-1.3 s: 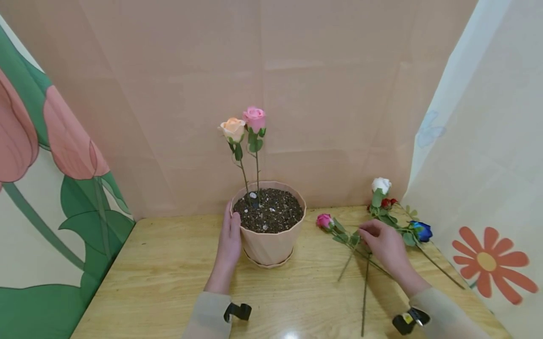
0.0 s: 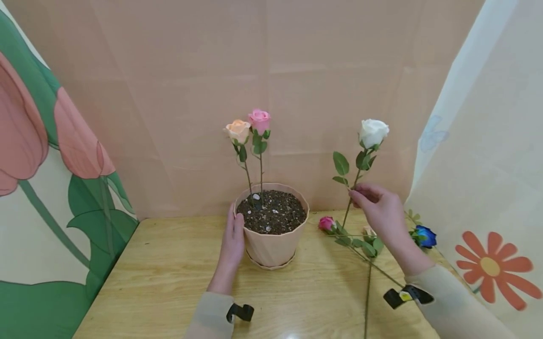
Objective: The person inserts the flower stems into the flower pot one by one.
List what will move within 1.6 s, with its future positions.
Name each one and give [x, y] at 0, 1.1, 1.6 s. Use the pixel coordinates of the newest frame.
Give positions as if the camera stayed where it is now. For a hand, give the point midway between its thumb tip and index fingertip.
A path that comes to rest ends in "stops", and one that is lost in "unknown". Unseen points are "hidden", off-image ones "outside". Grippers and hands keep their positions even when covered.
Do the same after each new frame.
white rose: [363, 162] [314, 128] [292, 135]
right hand: [360, 191] [310, 157] [294, 159]

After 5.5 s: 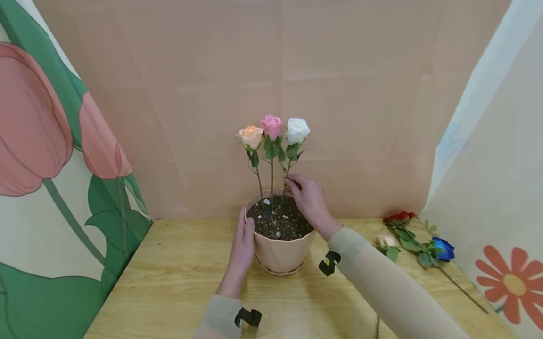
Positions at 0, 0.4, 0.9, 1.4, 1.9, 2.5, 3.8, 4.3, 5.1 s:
right hand: [294, 180] [296, 178] [298, 176] [294, 182] [293, 185] [294, 180] [324, 178] [364, 194] [408, 231]

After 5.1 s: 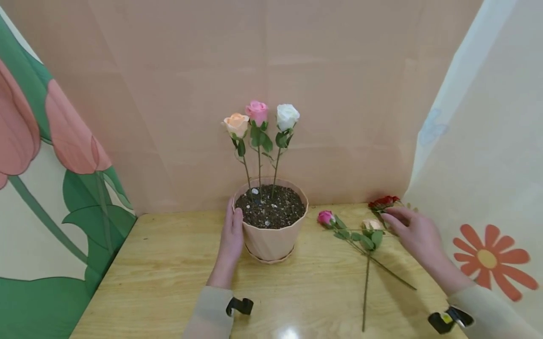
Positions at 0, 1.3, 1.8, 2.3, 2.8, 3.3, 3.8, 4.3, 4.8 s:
blue rose: hidden [407, 230] [407, 230] [409, 227] [408, 214] [397, 194] [377, 171] [352, 158] [332, 135]
right hand: [394, 213] [398, 226] [399, 230] [404, 229] [403, 223] [400, 206] [382, 184] [358, 168] [336, 145]

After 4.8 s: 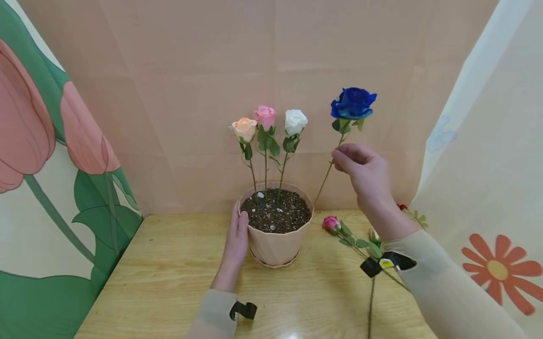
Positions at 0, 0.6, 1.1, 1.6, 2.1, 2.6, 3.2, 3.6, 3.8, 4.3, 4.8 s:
blue rose: [340, 140] [325, 128] [308, 141] [307, 139] [309, 146] [310, 147] [315, 148] [306, 148] [306, 148] [304, 147] [309, 149]
right hand: [344, 151] [331, 134] [314, 148] [311, 161] [309, 177] [309, 180] [307, 186] stops

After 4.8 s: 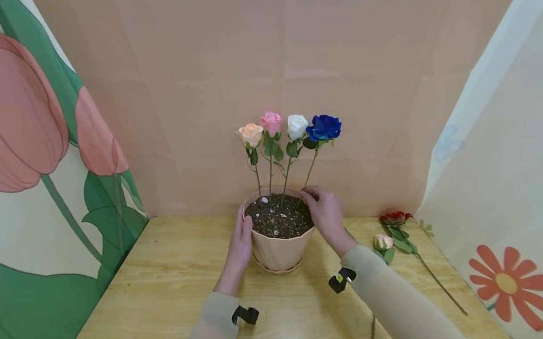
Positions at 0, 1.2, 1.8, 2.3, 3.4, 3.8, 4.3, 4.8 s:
blue rose: [315, 155] [319, 148] [303, 156] [302, 156] [311, 159] stops
right hand: [311, 192] [312, 178] [302, 188] [302, 190] [309, 187] [321, 187] [352, 199] [371, 221]

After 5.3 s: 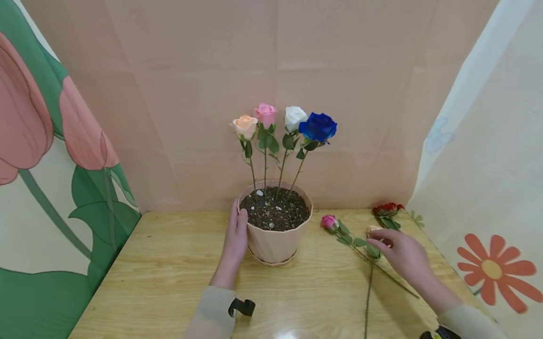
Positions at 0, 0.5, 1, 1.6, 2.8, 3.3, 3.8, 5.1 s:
small pale peach rosebud: [372, 264] [372, 264] [372, 264] [375, 264] [371, 262] [367, 261] [367, 260] [369, 240]
right hand: [377, 238] [382, 257] [383, 263] [387, 269] [384, 264] [379, 263] [378, 262] [378, 248]

